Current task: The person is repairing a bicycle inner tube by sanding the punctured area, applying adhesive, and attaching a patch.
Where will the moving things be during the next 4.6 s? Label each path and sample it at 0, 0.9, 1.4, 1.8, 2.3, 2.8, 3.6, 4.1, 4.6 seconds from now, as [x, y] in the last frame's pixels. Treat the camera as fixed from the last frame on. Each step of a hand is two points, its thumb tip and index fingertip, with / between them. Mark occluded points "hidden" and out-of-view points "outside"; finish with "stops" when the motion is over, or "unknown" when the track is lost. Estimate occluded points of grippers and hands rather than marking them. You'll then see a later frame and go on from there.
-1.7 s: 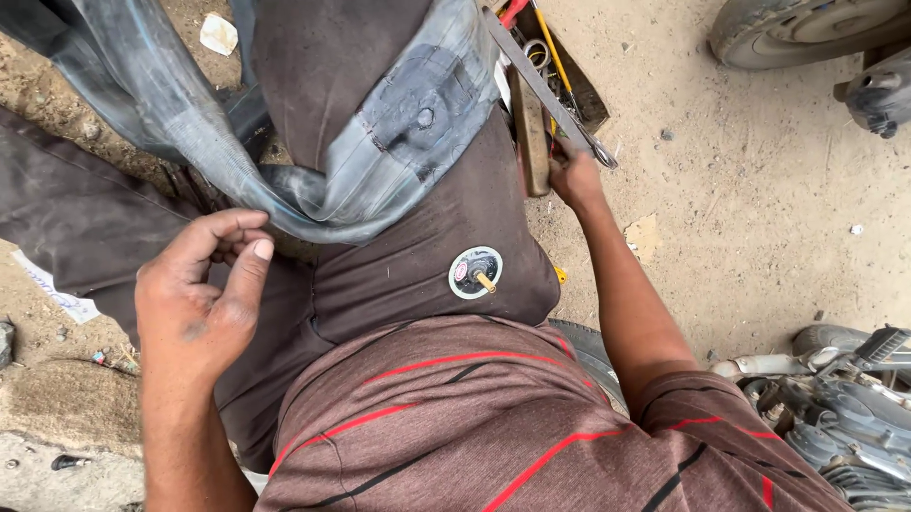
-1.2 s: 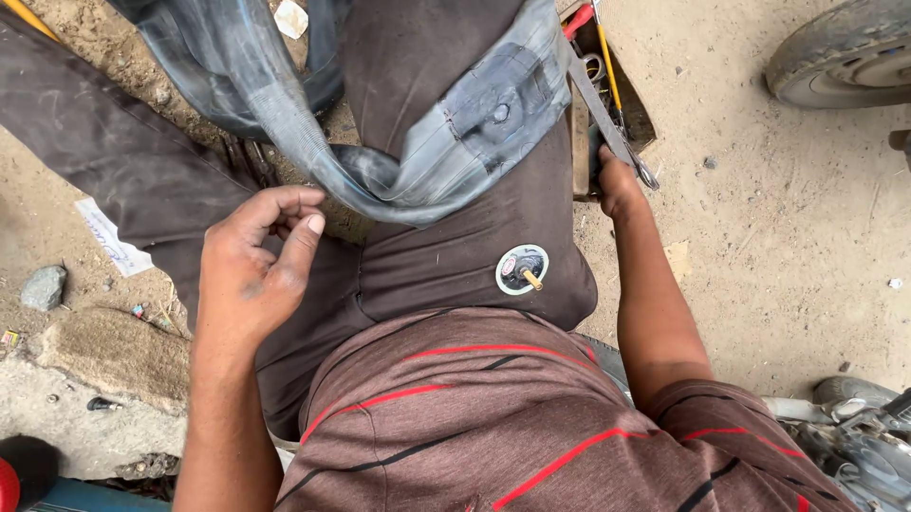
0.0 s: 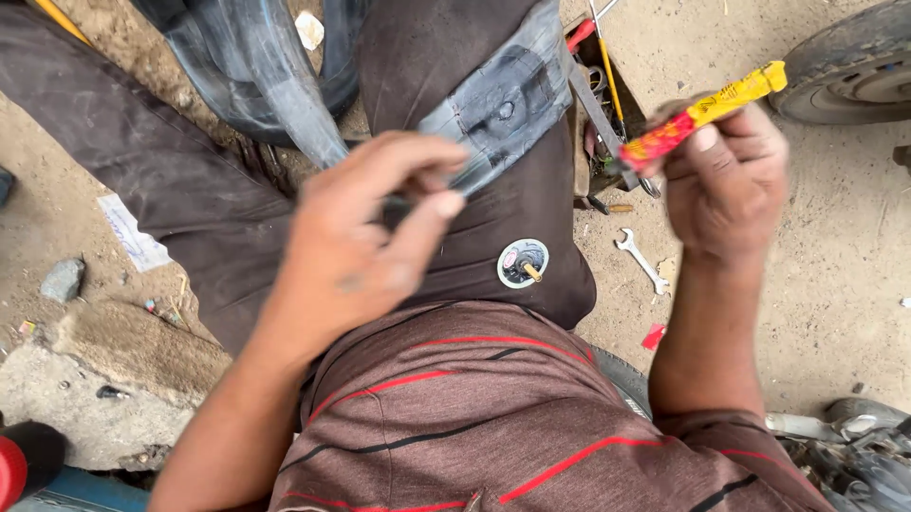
red and yellow glue tube: [700, 115] [601, 39] [594, 47] [581, 55] [562, 82] [600, 98] [628, 126] [624, 126] hidden
gray rubber inner tube: [325, 142] [325, 142] [325, 142] [325, 142] [325, 142] [325, 142] [325, 142] [325, 142] [445, 143]
left hand: [442, 197]/[441, 153] [535, 82]/[527, 60] [498, 80]/[492, 115] [440, 79]/[447, 133] [443, 87]/[448, 132] [448, 90]/[451, 128] [509, 121]/[523, 116] [490, 153]/[512, 134] [478, 180]/[429, 68]
right hand: [669, 135]/[656, 128] [623, 58]/[605, 41] [624, 48]/[604, 24] [598, 54]/[601, 32] [563, 73]/[583, 65] [611, 98]/[617, 89] [639, 137]/[646, 121] [638, 130]/[645, 113] [539, 182]/[568, 119]

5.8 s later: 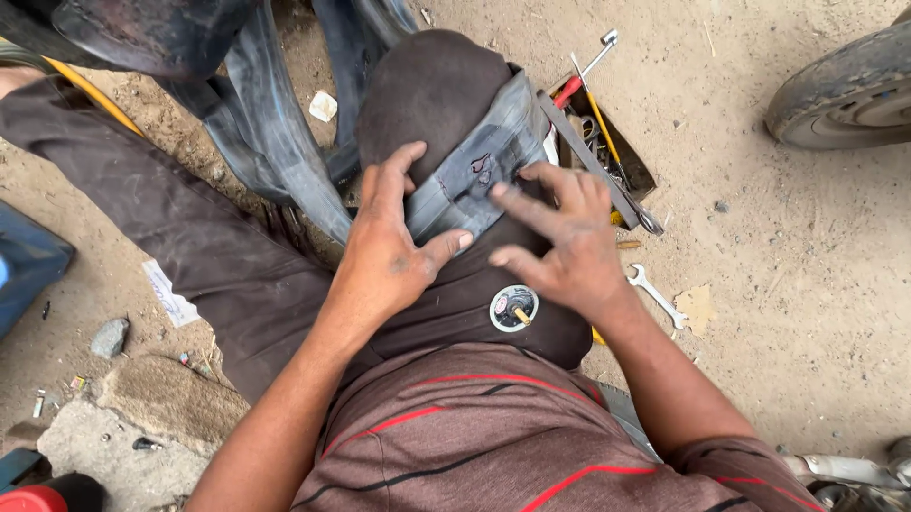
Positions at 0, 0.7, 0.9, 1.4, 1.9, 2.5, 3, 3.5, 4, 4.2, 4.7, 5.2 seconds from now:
gray rubber inner tube: [434, 206] [435, 210] [435, 206] [437, 209] [440, 211] [438, 209] [431, 207] [435, 219] [435, 216] [437, 214] [429, 231] [482, 220]
left hand: [468, 243]/[418, 145] [469, 250]/[416, 150] [471, 248]/[417, 147] [470, 248]/[419, 148] [468, 247]/[418, 148] [465, 246]/[415, 150] [466, 242]/[413, 142] [466, 249]/[413, 150] [468, 251]/[415, 152] [470, 252]/[415, 154] [235, 160]/[210, 135] [278, 173]/[263, 199]
right hand: [476, 267]/[491, 191] [487, 264]/[504, 175] [470, 265]/[487, 165] [463, 281]/[471, 177] [471, 264]/[485, 164] [454, 271]/[453, 180] [480, 265]/[481, 177] [476, 270]/[478, 181] [485, 286]/[480, 207] [504, 256]/[516, 177] [618, 219]/[609, 196] [619, 223]/[590, 215]

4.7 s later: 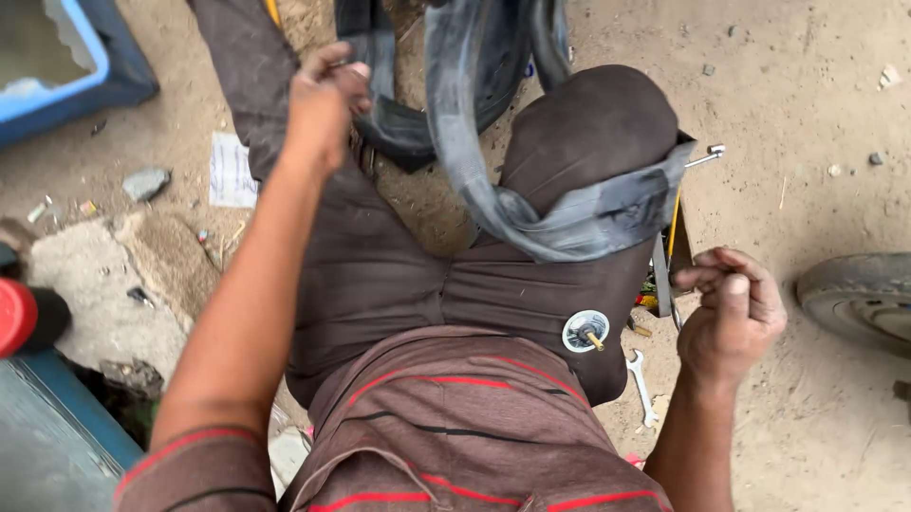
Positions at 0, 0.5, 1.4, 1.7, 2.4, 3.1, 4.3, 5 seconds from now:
gray rubber inner tube: [520, 220] [529, 241] [461, 221] [453, 228] [432, 231] [424, 233] [628, 184] [607, 243]
left hand: [373, 87]/[358, 57] [365, 120]/[338, 136] [374, 138]/[362, 123] [394, 157]/[382, 144] [401, 189]/[400, 172] [399, 181]/[403, 175] [557, 172]/[560, 146] [560, 205]/[574, 174]
right hand: [700, 278]/[696, 256] [688, 284]/[662, 268] [704, 267]/[680, 248] [688, 265]/[667, 245] [682, 259]/[669, 240] [686, 265]/[675, 240] [687, 99]/[700, 80] [840, 195]/[776, 75]

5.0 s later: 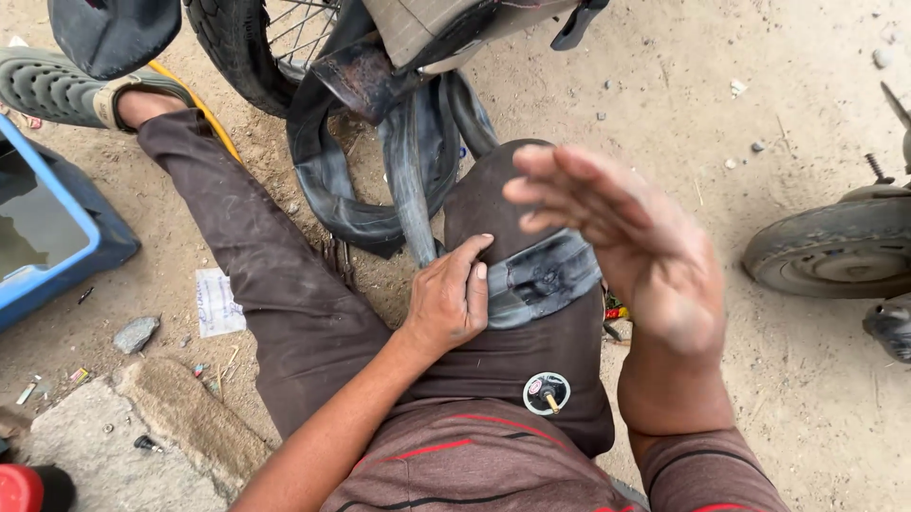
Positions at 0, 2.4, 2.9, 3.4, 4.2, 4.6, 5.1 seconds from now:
round valve patch with brass stem and blue backing: [545, 393] [545, 393] [545, 393] [545, 393] [559, 398] [394, 314] [401, 279]
left hand: [478, 261]/[481, 234] [102, 312]/[91, 287] outside [379, 395]/[384, 353] [552, 411]/[566, 376] [393, 311]/[412, 288] [386, 274]/[413, 266]

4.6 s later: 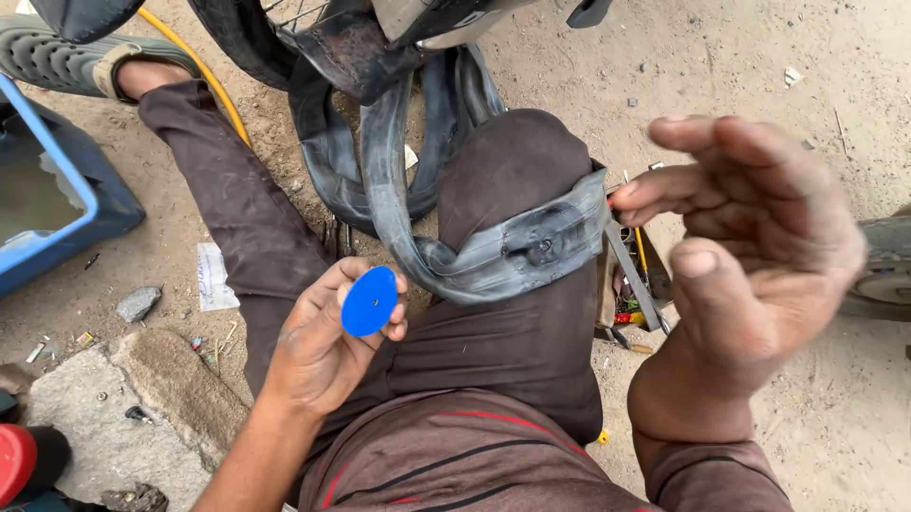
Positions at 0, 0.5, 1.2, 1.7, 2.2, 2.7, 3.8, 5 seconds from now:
round valve patch with brass stem and blue backing: [369, 302] [383, 268] [371, 270] [360, 271] [353, 258] [344, 259] [351, 250] [452, 253]
left hand: [364, 297]/[389, 276] [369, 262]/[399, 256] [407, 261]/[420, 231] [354, 263]/[381, 263] [336, 247]/[362, 239] [328, 247]/[354, 238] [330, 237]/[358, 228] [424, 238]/[443, 222]
right hand: [662, 237]/[719, 131] [409, 127]/outside [309, 363]/[283, 213] [548, 164]/[522, 46] [513, 312]/outside [515, 291]/outside [541, 316]/[620, 152] [458, 302]/[454, 286]

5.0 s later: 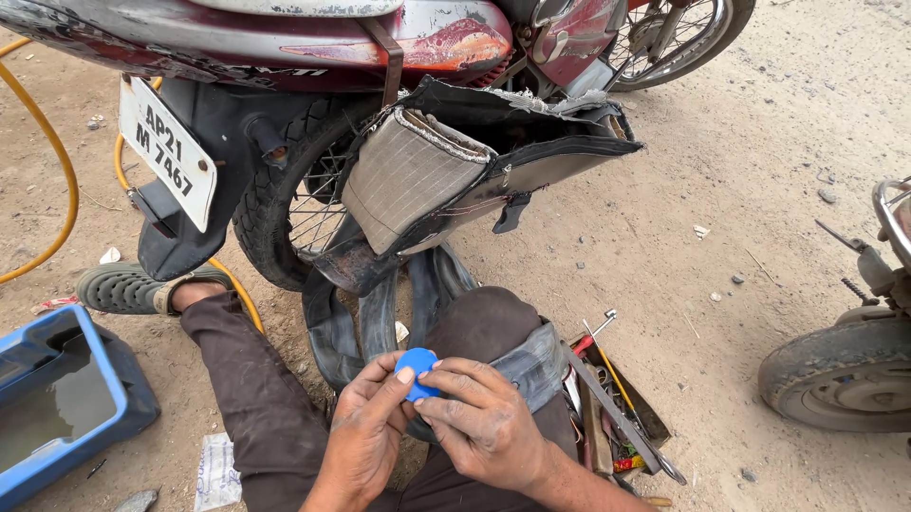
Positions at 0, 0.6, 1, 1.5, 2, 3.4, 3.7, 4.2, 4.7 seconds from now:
round valve patch with brass stem and blue backing: [417, 374] [409, 372] [403, 377] [377, 373] [410, 354] [441, 334] [453, 352] [459, 368] [458, 337]
left hand: [399, 369]/[414, 355] [395, 364]/[402, 352] [395, 369]/[393, 352] [372, 364]/[368, 344] [400, 352]/[402, 325] [444, 346]/[439, 324] [445, 347]/[442, 331] [457, 357]/[461, 346] [452, 349]/[453, 335]
right hand: [429, 418]/[422, 402] [587, 360]/[651, 204] [523, 398]/[499, 268] outside/[453, 471] [540, 382]/[642, 236] [475, 354]/[467, 337] [478, 353]/[473, 342] [477, 358]/[474, 352] [473, 348]/[467, 334]

